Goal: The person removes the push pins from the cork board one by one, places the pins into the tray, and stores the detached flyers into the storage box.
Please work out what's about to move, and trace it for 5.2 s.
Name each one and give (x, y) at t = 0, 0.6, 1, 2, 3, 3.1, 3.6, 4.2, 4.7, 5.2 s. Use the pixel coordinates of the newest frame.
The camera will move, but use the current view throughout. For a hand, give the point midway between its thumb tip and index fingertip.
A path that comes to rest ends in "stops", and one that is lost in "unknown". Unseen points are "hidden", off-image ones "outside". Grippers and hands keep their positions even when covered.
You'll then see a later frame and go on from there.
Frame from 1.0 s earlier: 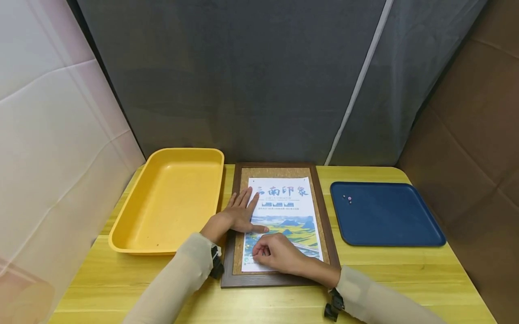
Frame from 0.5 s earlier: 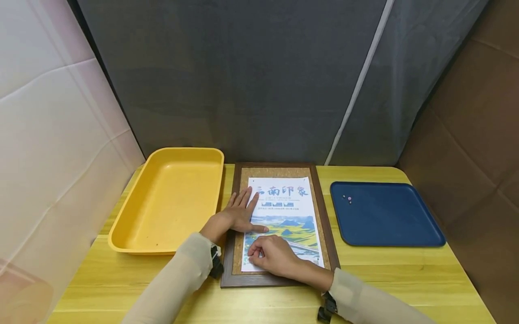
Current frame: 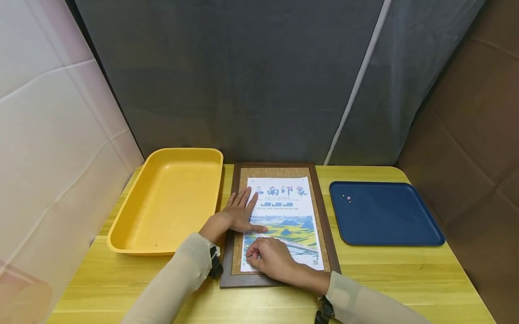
small white push pin: (247, 257) (246, 257) (246, 258) (246, 258) (251, 257) (253, 256) (262, 249) (275, 238) (284, 231) (293, 226)
right hand: (237, 258) (239, 257) (239, 257) (238, 260) (243, 257) (244, 257) (254, 249) (267, 239) (276, 232) (283, 228)

